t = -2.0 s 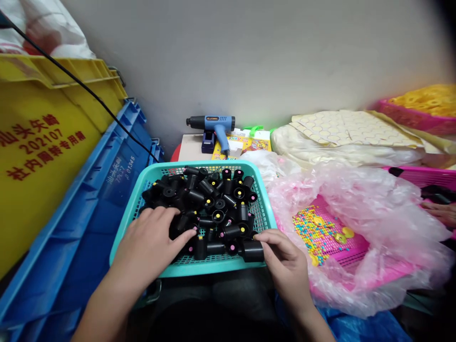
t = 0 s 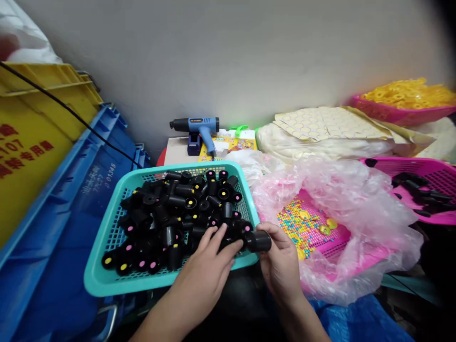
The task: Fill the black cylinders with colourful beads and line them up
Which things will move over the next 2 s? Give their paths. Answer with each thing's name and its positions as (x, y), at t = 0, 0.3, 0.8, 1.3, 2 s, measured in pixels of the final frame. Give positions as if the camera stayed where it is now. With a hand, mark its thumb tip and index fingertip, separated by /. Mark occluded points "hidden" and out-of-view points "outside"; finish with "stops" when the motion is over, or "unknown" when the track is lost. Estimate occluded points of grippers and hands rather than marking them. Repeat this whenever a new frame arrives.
black cylinder: (259, 241) (258, 242) (256, 243) (253, 243) (247, 244)
left hand: (226, 260)/(242, 243) (211, 247)/(228, 233) (214, 246)/(222, 231) (196, 235)/(196, 228) (186, 256)/(193, 235)
right hand: (259, 233)/(259, 230) (256, 234)/(256, 231) (254, 237)/(256, 232) (251, 237)/(253, 233) (249, 236)/(248, 233)

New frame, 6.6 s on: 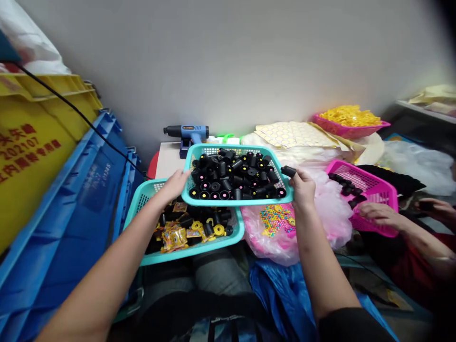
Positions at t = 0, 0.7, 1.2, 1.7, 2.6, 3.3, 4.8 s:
black cylinder: (289, 171) (224, 232) (207, 233) (181, 265) (172, 329) (182, 338) (214, 265)
black cylinder: hidden (195, 235) (186, 241) (165, 275) (159, 330) outside hidden
left hand: (185, 170)/(186, 174) (198, 238)/(199, 223) (189, 247)/(192, 229) (175, 281)/(179, 256) (167, 325)/(168, 304) outside/(180, 324) (212, 257)/(212, 231)
right hand: (289, 170)/(288, 169) (236, 223)/(232, 223) (212, 226)/(207, 227) (183, 261)/(173, 258) (170, 322)/(161, 312) outside/(184, 310) (207, 271)/(207, 245)

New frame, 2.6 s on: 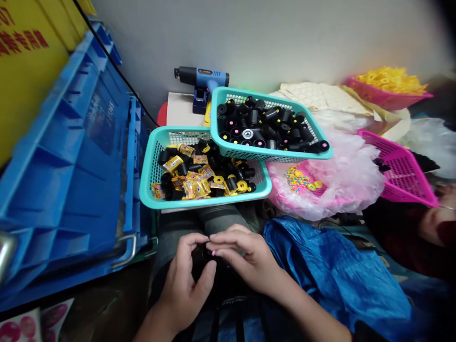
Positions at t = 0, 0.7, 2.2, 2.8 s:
black cylinder: (219, 258) (231, 266) (273, 199) hidden
black cylinder: (200, 260) (215, 272) hidden hidden
left hand: (208, 257)/(205, 240) (222, 273)/(225, 256) (281, 185)/(261, 169) (222, 137)/(220, 134)
right hand: (215, 253)/(205, 244) (228, 276)/(225, 245) (256, 208)/(272, 173) (358, 125)/(323, 138)

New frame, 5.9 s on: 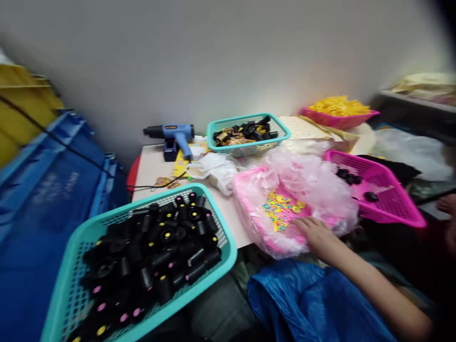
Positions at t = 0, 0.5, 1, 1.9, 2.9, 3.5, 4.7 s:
teal basket of black cylinders: hidden (155, 336) (150, 316) stops
black cylinder: hidden hidden (157, 235) (148, 222) stops
black cylinder: hidden hidden hidden hidden (126, 254) (173, 214) (176, 211)
black cylinder: hidden hidden hidden hidden (174, 222) (176, 218) (184, 213)
right hand: (306, 239)/(293, 228) (219, 265)/(198, 260) (194, 225)/(192, 217) (197, 231)/(188, 224) (184, 232)/(170, 222) (183, 218)/(174, 220) (194, 209)/(191, 186)

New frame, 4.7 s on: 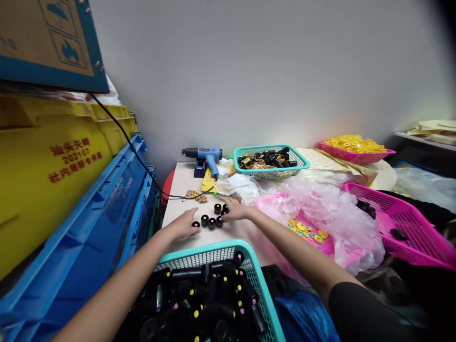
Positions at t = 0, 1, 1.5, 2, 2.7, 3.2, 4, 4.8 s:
black cylinder: (195, 225) (193, 211) (190, 210) (197, 214) (196, 214) (196, 214) (196, 214) hidden
black cylinder: (225, 210) (211, 206) (219, 201) stops
black cylinder: hidden hidden hidden hidden hidden hidden (195, 225) (198, 215)
black cylinder: hidden hidden hidden hidden hidden hidden (233, 275) (224, 211)
left hand: (198, 231)/(198, 210) (198, 213)/(197, 202) (194, 214)/(193, 208) (200, 226)/(195, 199) (196, 216)/(198, 205) (218, 278)/(217, 277) (200, 230)/(200, 221) (202, 218)/(190, 202)
right hand: (220, 221)/(218, 200) (210, 215)/(205, 194) (216, 212)/(218, 205) (224, 205)/(221, 200) (223, 203)/(219, 200) (239, 248)/(230, 240) (235, 285)/(234, 272) (221, 217)/(223, 214)

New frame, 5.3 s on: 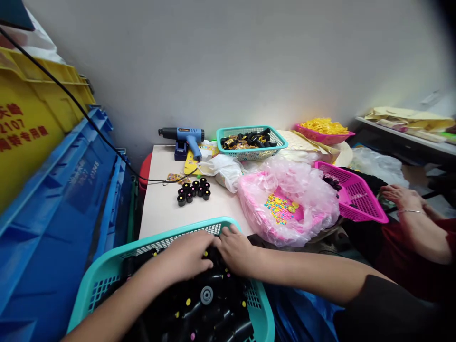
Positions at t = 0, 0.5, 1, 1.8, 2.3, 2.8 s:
left hand: (206, 260)/(210, 250) (185, 210)/(191, 206) (208, 238)/(202, 242) (179, 209)/(180, 198) (200, 259)/(200, 250) (176, 219)/(180, 207)
right hand: (224, 258)/(219, 247) (209, 205)/(205, 200) (215, 238)/(218, 232) (211, 191)/(212, 185) (218, 246)/(216, 244) (232, 256)/(221, 247)

